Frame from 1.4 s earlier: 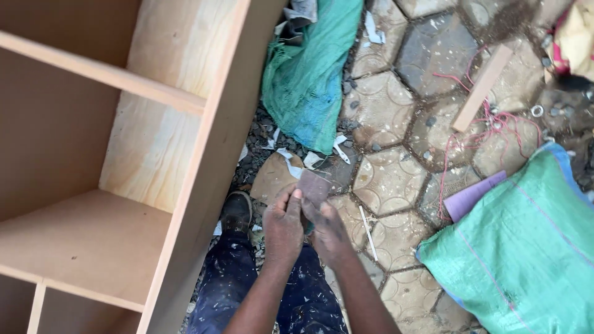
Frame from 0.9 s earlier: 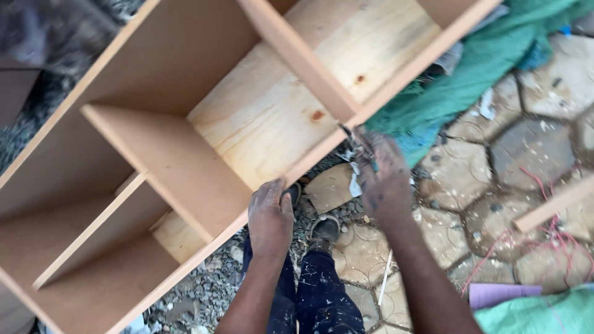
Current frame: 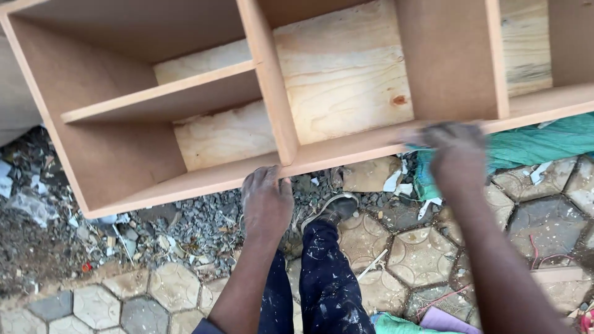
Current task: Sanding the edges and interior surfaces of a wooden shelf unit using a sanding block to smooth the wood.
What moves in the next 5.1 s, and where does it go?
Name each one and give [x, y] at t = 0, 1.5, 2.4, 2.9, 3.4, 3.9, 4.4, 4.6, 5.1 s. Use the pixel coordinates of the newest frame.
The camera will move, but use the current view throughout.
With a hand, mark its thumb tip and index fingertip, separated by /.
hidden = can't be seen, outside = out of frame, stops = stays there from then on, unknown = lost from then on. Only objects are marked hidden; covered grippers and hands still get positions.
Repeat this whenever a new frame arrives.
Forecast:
sanding block wrapped in brown sandpaper: [432, 138] [156, 196] [197, 187] [152, 199] [120, 190] [181, 168] stops
left hand: [286, 180]/[277, 165] [96, 216]/[80, 205] [55, 221]/[55, 213] [43, 222]/[52, 212] [78, 223]/[76, 217] [188, 200]/[183, 186] [191, 193]/[197, 190] [180, 193]/[187, 195] [179, 189]/[190, 188]
right hand: [436, 150]/[423, 132] [167, 213]/[152, 192] [192, 204]/[194, 181] [146, 210]/[147, 189] [111, 199]/[130, 190] [165, 158]/[195, 169] [165, 161]/[201, 164] stops

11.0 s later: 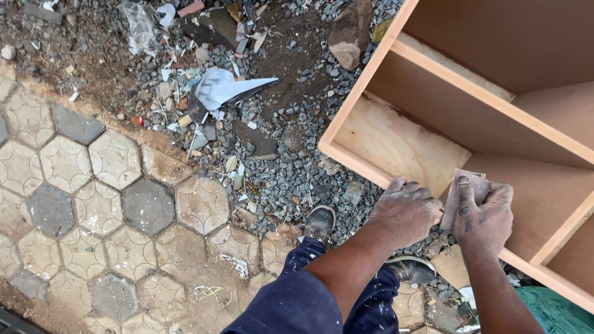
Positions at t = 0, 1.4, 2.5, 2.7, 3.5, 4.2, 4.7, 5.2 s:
sanding block wrapped in brown sandpaper: [465, 196] [423, 188] [433, 224] [459, 242] outside outside [583, 316] outside
left hand: [432, 217]/[437, 205] [325, 142]/[319, 132] [322, 143]/[321, 136] [375, 155]/[376, 152] [592, 245]/[571, 238] outside outside outside
right hand: [466, 178]/[483, 194] [396, 203]/[408, 191] [407, 243]/[417, 212] [438, 263]/[454, 241] outside outside/[591, 301] outside/[575, 323] outside

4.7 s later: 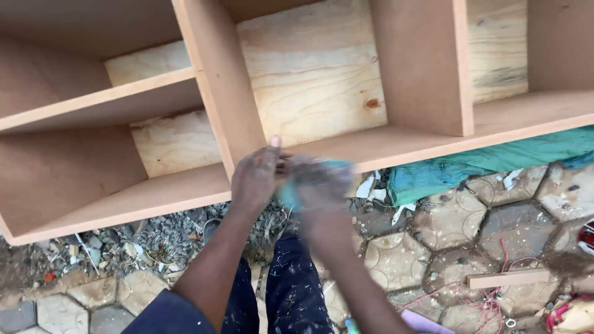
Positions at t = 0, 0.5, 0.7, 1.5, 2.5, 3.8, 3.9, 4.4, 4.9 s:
sanding block wrapped in brown sandpaper: [317, 183] [324, 186] [307, 183] [490, 184] [418, 169] [557, 99] [518, 120] outside [473, 175]
left hand: [282, 141]/[293, 153] [265, 129]/[289, 143] [263, 118]/[293, 145] [370, 158]/[360, 146] [391, 110]/[385, 137] [376, 127]/[363, 149] [377, 127]/[364, 149] [381, 126]/[366, 149] [376, 129]/[363, 151]
right hand: [323, 201]/[320, 191] [284, 186]/[323, 180] [289, 175]/[326, 180] [488, 165]/[491, 165] [421, 151]/[431, 158] [567, 109]/[559, 92] [532, 122]/[519, 105] outside [487, 164]/[467, 156]

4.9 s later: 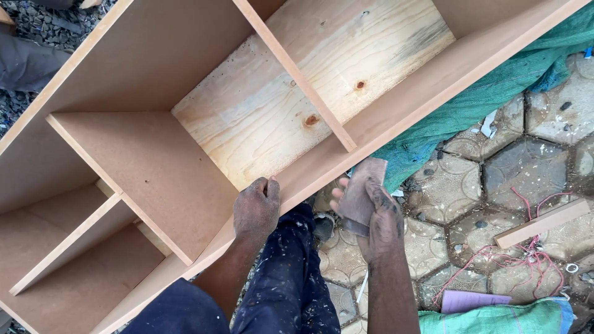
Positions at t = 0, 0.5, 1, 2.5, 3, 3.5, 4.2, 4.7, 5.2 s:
sanding block wrapped in brown sandpaper: [363, 194] [381, 193] [418, 166] [421, 127] [384, 149] [407, 132] [478, 70] [570, 3] [489, 96]
left hand: [273, 182]/[274, 202] [279, 182]/[279, 193] [364, 132]/[354, 138] [337, 106]/[343, 139] [349, 109]/[341, 143] [338, 114]/[341, 138] [339, 109]/[342, 139] [355, 115]/[351, 142] [390, 69]/[397, 98]
right hand: [367, 182]/[356, 176] [379, 178]/[375, 174] [450, 151]/[418, 135] [405, 117]/[415, 130] [403, 124]/[393, 143] [401, 109]/[410, 133] [472, 91]/[448, 83] [550, 30]/[539, 29] [501, 83]/[502, 89]

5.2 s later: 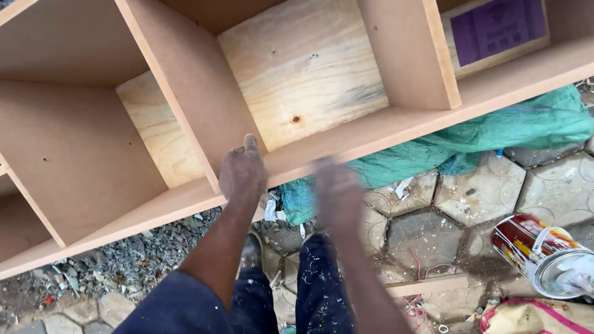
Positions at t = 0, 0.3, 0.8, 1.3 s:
sanding block wrapped in brown sandpaper: [329, 184] [401, 158] [377, 168] [380, 182]
left hand: [248, 136]/[260, 159] [259, 140]/[266, 166] [257, 140]/[267, 166] [320, 175]/[321, 172]
right hand: [336, 177]/[347, 180] [383, 143]/[387, 151] [374, 151]/[377, 168] [393, 172]/[381, 175]

